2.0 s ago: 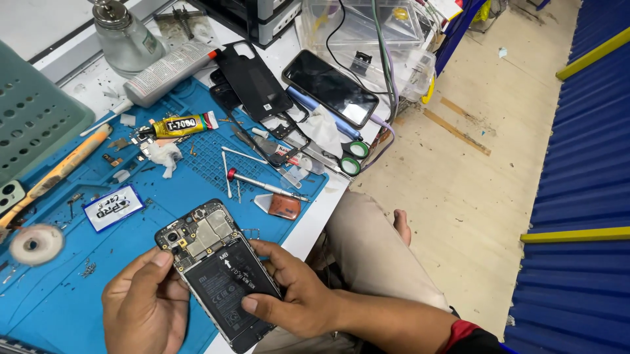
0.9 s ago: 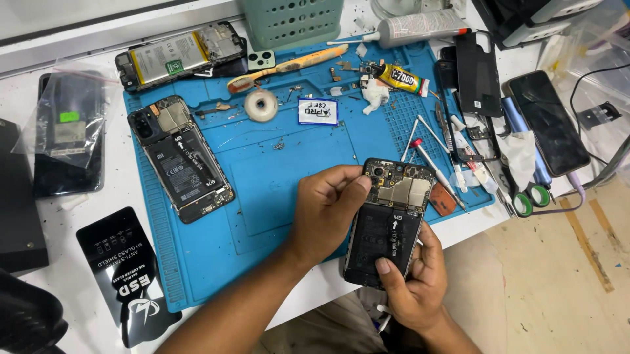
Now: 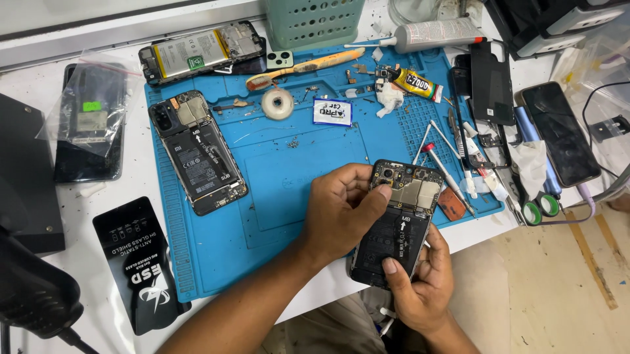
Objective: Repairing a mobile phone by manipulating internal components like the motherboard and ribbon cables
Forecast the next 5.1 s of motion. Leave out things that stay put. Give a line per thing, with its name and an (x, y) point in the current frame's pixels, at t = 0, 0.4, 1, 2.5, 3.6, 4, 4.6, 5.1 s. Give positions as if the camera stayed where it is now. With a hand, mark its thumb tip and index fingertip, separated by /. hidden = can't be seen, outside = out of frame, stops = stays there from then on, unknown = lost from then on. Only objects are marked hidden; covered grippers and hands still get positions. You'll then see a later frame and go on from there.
left hand: (386, 189)/(388, 188) (381, 186)/(381, 191) (380, 181)/(379, 193) (366, 180)/(354, 204) (380, 184)/(377, 197) (374, 181)/(368, 199) (388, 200)/(400, 182) (360, 189)/(397, 194)
right hand: (390, 263)/(421, 221) (386, 264)/(420, 222) (386, 264)/(418, 221) (393, 261)/(419, 216) (388, 262)/(416, 219) (383, 265)/(414, 221) (395, 259)/(415, 213) (394, 261)/(407, 214)

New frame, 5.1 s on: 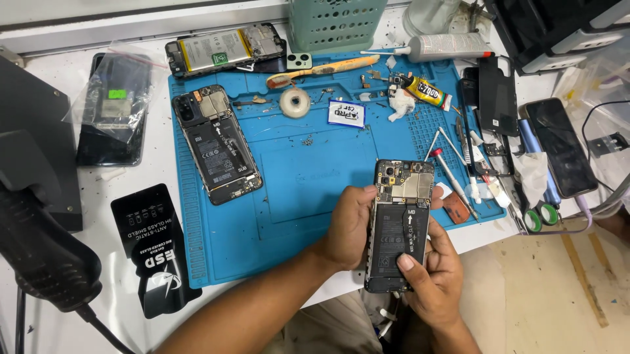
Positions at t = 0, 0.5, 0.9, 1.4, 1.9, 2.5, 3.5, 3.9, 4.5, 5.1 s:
opened phone with exposed motherboard and black battery: (400, 226) (398, 228) (397, 228) (398, 228) (393, 225) (390, 222) (388, 219) (397, 229) (400, 248) (399, 252)
tiny black phone component: hidden hidden hidden hidden hidden hidden (396, 101) (447, 183) (430, 200) hidden
left hand: (374, 188)/(409, 194) (371, 182)/(382, 200) (374, 185)/(371, 204) (375, 185)/(391, 204) (396, 189)/(432, 195) (403, 188)/(428, 190) (374, 162)/(425, 186) (388, 175)/(442, 198) (406, 190)/(452, 233) (413, 197)/(452, 241)
right hand: (404, 258)/(416, 214) (399, 260)/(416, 215) (399, 260)/(416, 215) (401, 260)/(419, 216) (422, 252)/(413, 222) (384, 79)/(380, 77) (406, 97)/(405, 107) (463, 190)/(455, 179) (454, 203)/(435, 200) (442, 213)/(433, 211)

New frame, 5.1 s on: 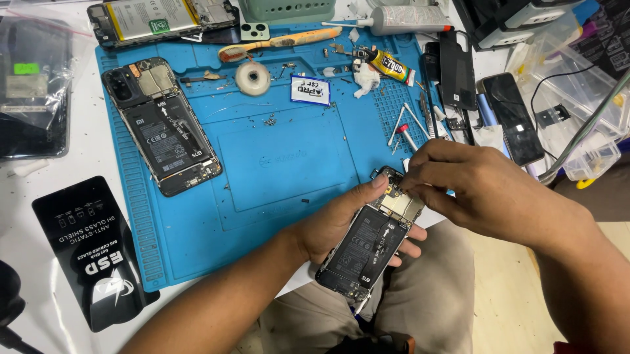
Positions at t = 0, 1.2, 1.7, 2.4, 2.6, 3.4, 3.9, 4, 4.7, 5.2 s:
left hand: (381, 177)/(421, 219) (386, 182)/(422, 213) (385, 183)/(421, 210) (386, 184)/(420, 204) (388, 183)/(417, 204) (389, 184)/(418, 209) (388, 182)/(420, 210) (389, 183)/(419, 210) (388, 184)/(419, 219) (388, 184)/(417, 213)

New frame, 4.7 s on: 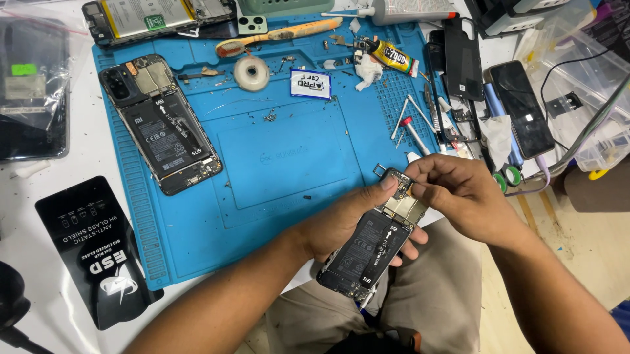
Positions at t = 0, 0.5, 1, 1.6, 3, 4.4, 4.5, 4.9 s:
left hand: (391, 179)/(423, 214) (391, 179)/(421, 208) (391, 179)/(422, 203) (390, 173)/(416, 206) (377, 159)/(426, 217) stops
right hand: (414, 186)/(406, 183) (409, 195)/(403, 184) (408, 128)/(393, 120) (327, 41)/(333, 45) (408, 193)/(395, 190) (398, 202)/(390, 192) (397, 202)/(388, 191) (399, 202)/(393, 192)

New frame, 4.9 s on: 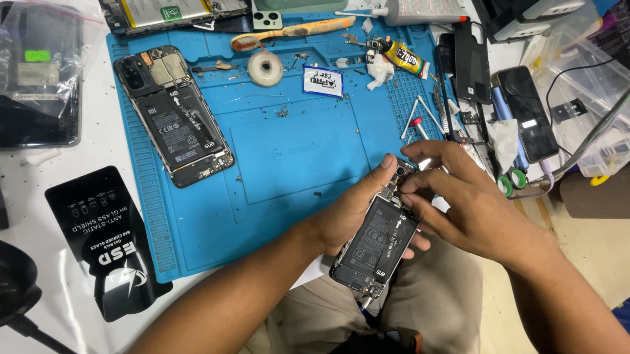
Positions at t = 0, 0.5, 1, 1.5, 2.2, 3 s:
small camera module with ribbon connector: (400, 193) (405, 183) (412, 183) (411, 184) (406, 191) (406, 186)
left hand: (389, 158)/(430, 206) (391, 158)/(432, 216) (396, 166)/(437, 209) (397, 165)/(435, 217) (398, 164)/(433, 224) (397, 164)/(432, 213)
right hand: (412, 200)/(406, 190) (413, 191)/(411, 187) (412, 191)/(415, 182) (419, 187)/(417, 185) (409, 195)/(408, 185) (409, 188)/(407, 182)

